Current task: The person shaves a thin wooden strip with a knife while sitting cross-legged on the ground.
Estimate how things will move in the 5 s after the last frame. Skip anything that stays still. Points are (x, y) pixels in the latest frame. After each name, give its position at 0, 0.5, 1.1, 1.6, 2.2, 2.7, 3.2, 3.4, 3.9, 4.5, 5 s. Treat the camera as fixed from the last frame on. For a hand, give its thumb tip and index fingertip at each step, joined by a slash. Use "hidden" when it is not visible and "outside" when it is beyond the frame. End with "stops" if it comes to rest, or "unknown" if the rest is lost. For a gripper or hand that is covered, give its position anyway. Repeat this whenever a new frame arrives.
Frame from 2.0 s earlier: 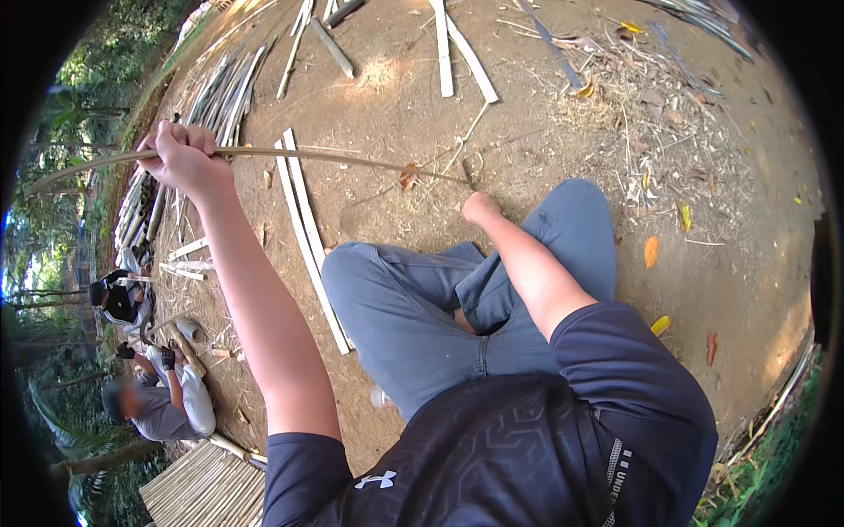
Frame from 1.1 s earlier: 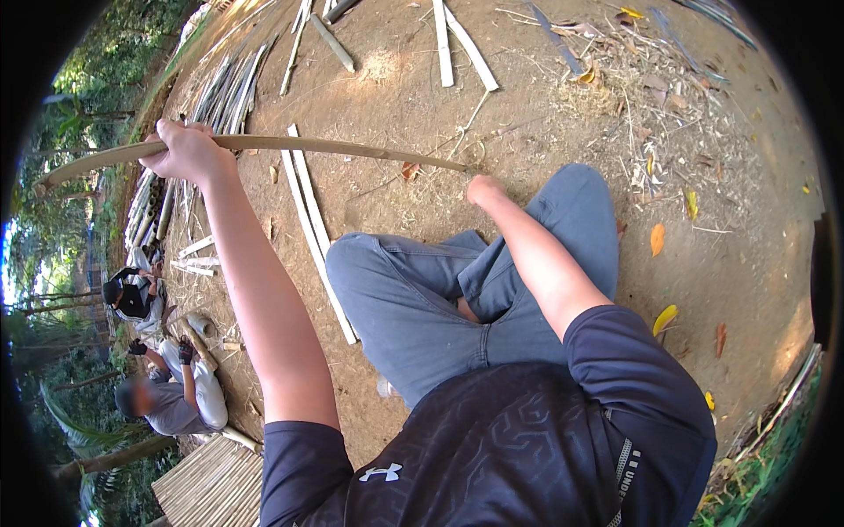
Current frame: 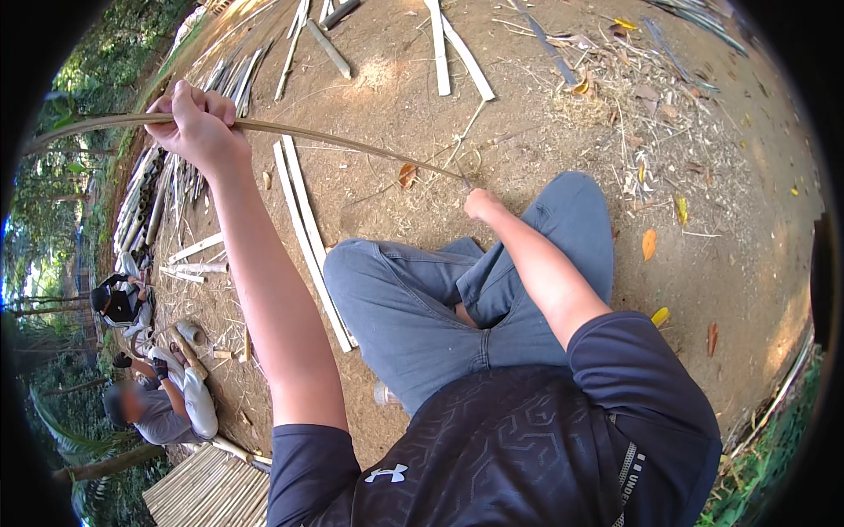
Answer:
long thin bamboo strip: (270, 128) (253, 135) (241, 132) (250, 149) (257, 141) (255, 153) (250, 146) (253, 141) (253, 147) (250, 143) (250, 153)
yellow-handled knife: (468, 184) (470, 189) (393, 163) (379, 165) (393, 171) (399, 178) (429, 182) (444, 181) (452, 185) (449, 177) (455, 193)
left hand: (181, 94)/(166, 117) (169, 96)/(164, 111) (150, 119)/(165, 108) (149, 138)/(157, 134) (152, 129)/(157, 124) (147, 143)/(154, 141) (149, 136)/(157, 133) (150, 142)/(158, 138) (153, 142)/(158, 141) (151, 135)/(158, 135) (147, 145)/(156, 142)
right hand: (461, 201)/(467, 204) (468, 205)/(473, 207) (397, 186)/(410, 189) (394, 190)/(400, 185) (412, 199)/(418, 193) (419, 196)/(425, 193) (436, 199)/(440, 194) (441, 194)/(447, 192) (456, 206)/(458, 206) (452, 200)/(457, 196) (458, 217)/(459, 213)

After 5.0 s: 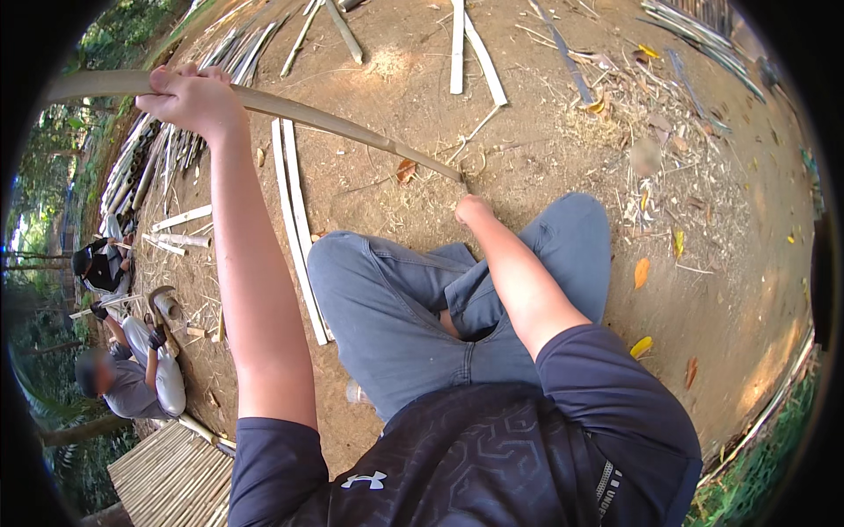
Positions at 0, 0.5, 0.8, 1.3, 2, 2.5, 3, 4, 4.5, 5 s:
long thin bamboo strip: (266, 103) (254, 136) (244, 141) (241, 175) (244, 159) (232, 172) (241, 170) (254, 116) (253, 111) (257, 118)
yellow-handled knife: (466, 188) (499, 163) (475, 162) (494, 155) (546, 142) (435, 152) (530, 122) (571, 132) (511, 119) (591, 125)
dry orange-brown leaf: (406, 170) (406, 170) (406, 170) (406, 170) (406, 170) (406, 170) (406, 170) (406, 170) (517, 110) (590, 116)
thin pale bamboo shaving: (477, 129) (477, 129) (477, 129) (477, 129) (560, 138) hidden hidden hidden hidden hidden
left hand: (156, 75)/(167, 73) (146, 133)/(154, 125) (142, 140)/(156, 131) (140, 188)/(139, 187) (134, 168)/(149, 156) (137, 187)/(151, 174) (141, 183)/(152, 174) (144, 103)/(164, 93) (145, 99)/(164, 91) (145, 110)/(161, 101)
right hand: (464, 213)/(465, 210) (503, 186)/(506, 181) (474, 180)/(487, 198) (495, 167)/(501, 167) (532, 155)/(535, 159) (440, 153)/(443, 150) (529, 135)/(533, 139) (571, 141)/(571, 142) (519, 125)/(535, 129) (585, 139)/(593, 141)

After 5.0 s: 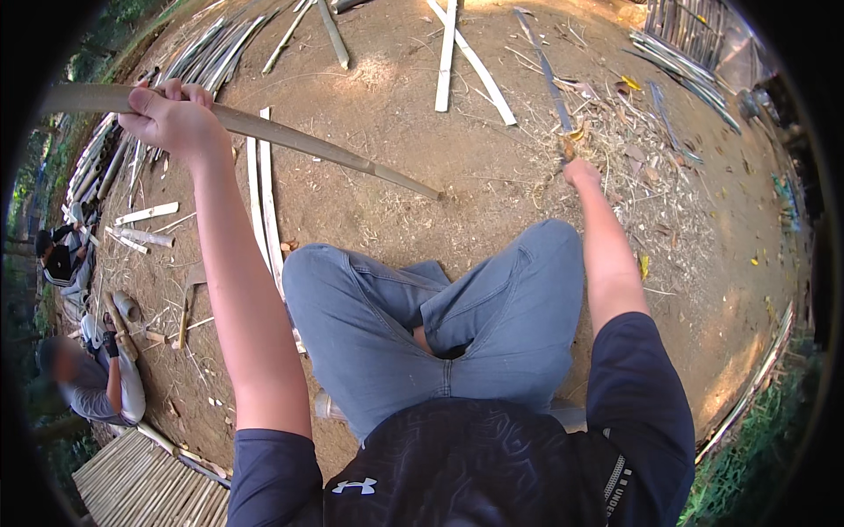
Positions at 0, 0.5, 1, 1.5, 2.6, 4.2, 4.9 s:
long thin bamboo strip: (251, 125) (250, 134) (257, 133) (237, 150) (285, 29) (220, 184) (242, 202)
yellow-handled knife: (567, 155) (543, 178) (571, 207) (670, 205) (564, 158) (431, 201) (379, 211)
left hand: (133, 99)/(151, 91) (134, 102)/(151, 97) (133, 100)/(152, 92) (132, 126)/(150, 112) (288, 24)/(277, 14) (239, 180)/(279, 192) (226, 191)/(262, 199)
right hand: (560, 169)/(567, 171) (555, 189)/(561, 191) (585, 214)/(586, 211) (669, 212)/(657, 218) (567, 173)/(559, 180) (440, 216)/(440, 230) (391, 223)/(403, 231)

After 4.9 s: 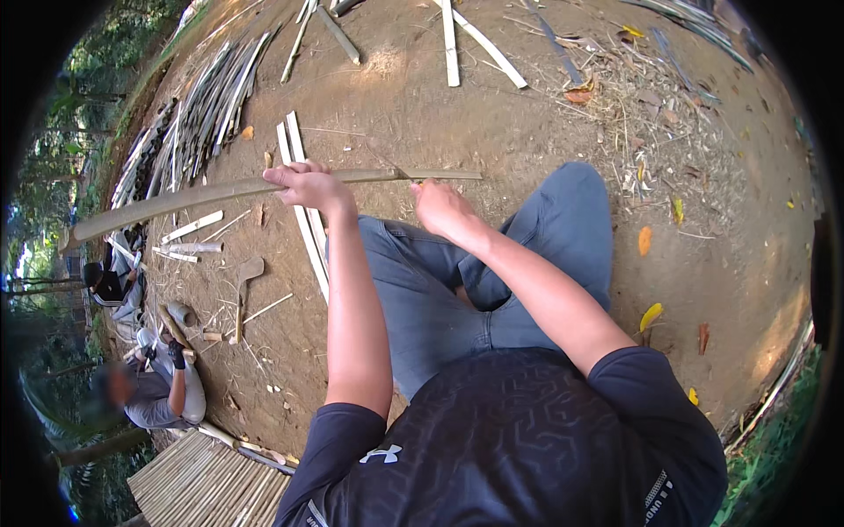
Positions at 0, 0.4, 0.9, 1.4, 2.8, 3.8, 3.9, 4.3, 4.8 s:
long thin bamboo strip: (277, 183) (281, 190) (286, 163) (280, 173) (276, 168) (277, 170) (278, 169) (274, 186) (277, 183)
yellow-handled knife: (405, 178) (422, 176) (461, 174) (449, 178) (482, 181) (409, 173) (412, 174) (401, 179) (430, 179)
left hand: (261, 175)/(294, 178) (262, 182)/(297, 187) (272, 156)/(311, 166) (262, 166)/(298, 171) (265, 150)/(300, 159) (263, 158)/(285, 155) (261, 159)/(287, 156) (259, 174)/(292, 170) (263, 171)/(289, 168)
right hand: (418, 187)/(431, 195) (430, 186)/(442, 196) (457, 183)/(466, 195) (452, 180)/(459, 193) (489, 199)/(493, 199) (418, 189)/(430, 197) (420, 187)/(431, 195) (423, 189)/(435, 197) (433, 192)/(445, 198)

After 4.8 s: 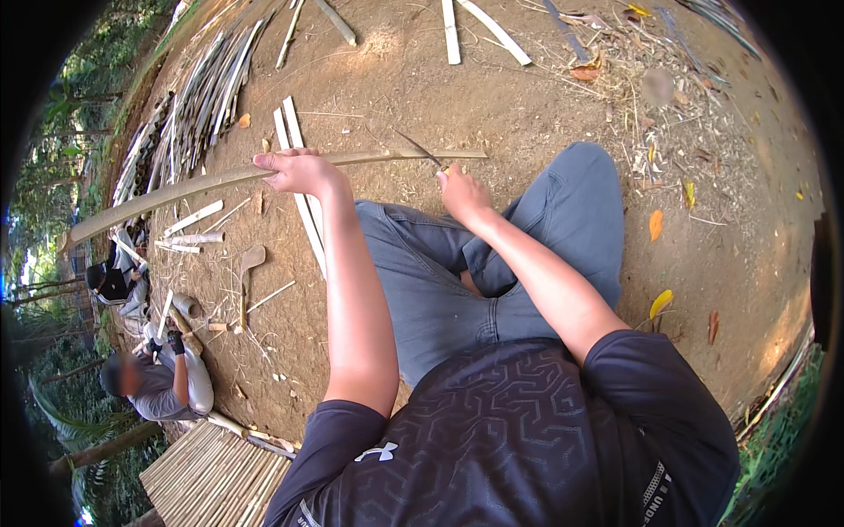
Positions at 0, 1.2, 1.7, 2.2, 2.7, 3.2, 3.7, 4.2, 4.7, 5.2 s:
long thin bamboo strip: (270, 169) (274, 171) (275, 157) (269, 162) (272, 158) (279, 146) (280, 147) (286, 139) (262, 158) (265, 156)
yellow-handled knife: (433, 159) (456, 159) (484, 159) (478, 153) (483, 163) (488, 164) (489, 175) (505, 162) (504, 130) (578, 77)
left hand: (255, 158)/(283, 153) (255, 163)/(273, 159) (257, 154)/(286, 151) (260, 151)/(277, 148) (258, 147)/(289, 149) (261, 137)/(295, 141) (262, 134)/(299, 141) (267, 134)/(302, 138) (264, 147)/(298, 149) (267, 143)/(302, 148)
right hand: (436, 173)/(449, 179) (468, 170)/(478, 177) (481, 174)/(486, 181) (476, 175)/(479, 173) (481, 180)/(485, 182) (485, 194)/(485, 194) (490, 207)/(488, 210) (495, 175)/(499, 180) (508, 156)/(516, 150) (561, 93)/(570, 96)

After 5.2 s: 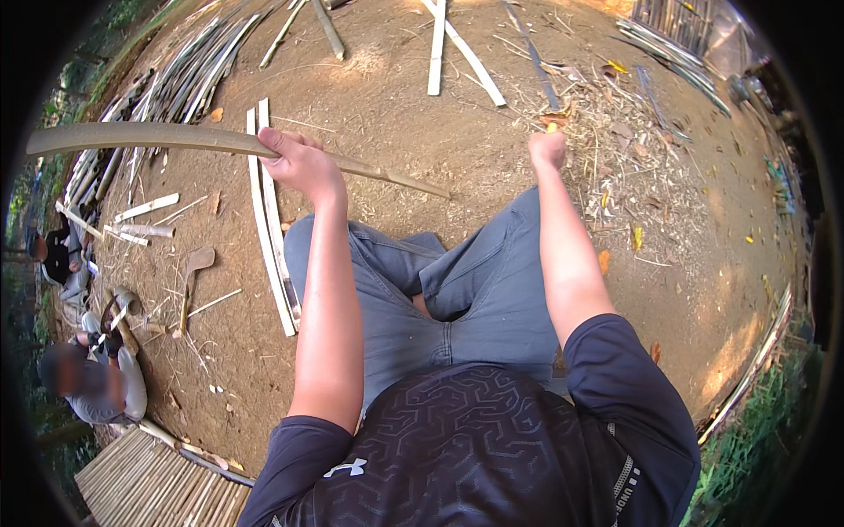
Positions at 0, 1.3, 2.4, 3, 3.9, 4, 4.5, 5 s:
long thin bamboo strip: (253, 145) (256, 125) (278, 72) (240, 105) (231, 137) (224, 148) (231, 137) (221, 156)
yellow-handled knife: (551, 123) (424, 179) (470, 177) (451, 197) (422, 186) (421, 184) (421, 185) (448, 146)
left hand: (259, 132)/(290, 145) (269, 121)/(300, 139) (288, 84)/(315, 85) (239, 99)/(255, 110) (235, 128)/(257, 133) (228, 138)/(250, 140) (227, 127)/(248, 133) (209, 146)/(233, 148)
right hand: (533, 136)/(540, 139) (428, 187)/(431, 203) (472, 181)/(456, 194) (450, 198)/(458, 198) (432, 184)/(439, 187) (436, 181)/(443, 184) (433, 182)/(438, 186) (458, 153)/(460, 160)

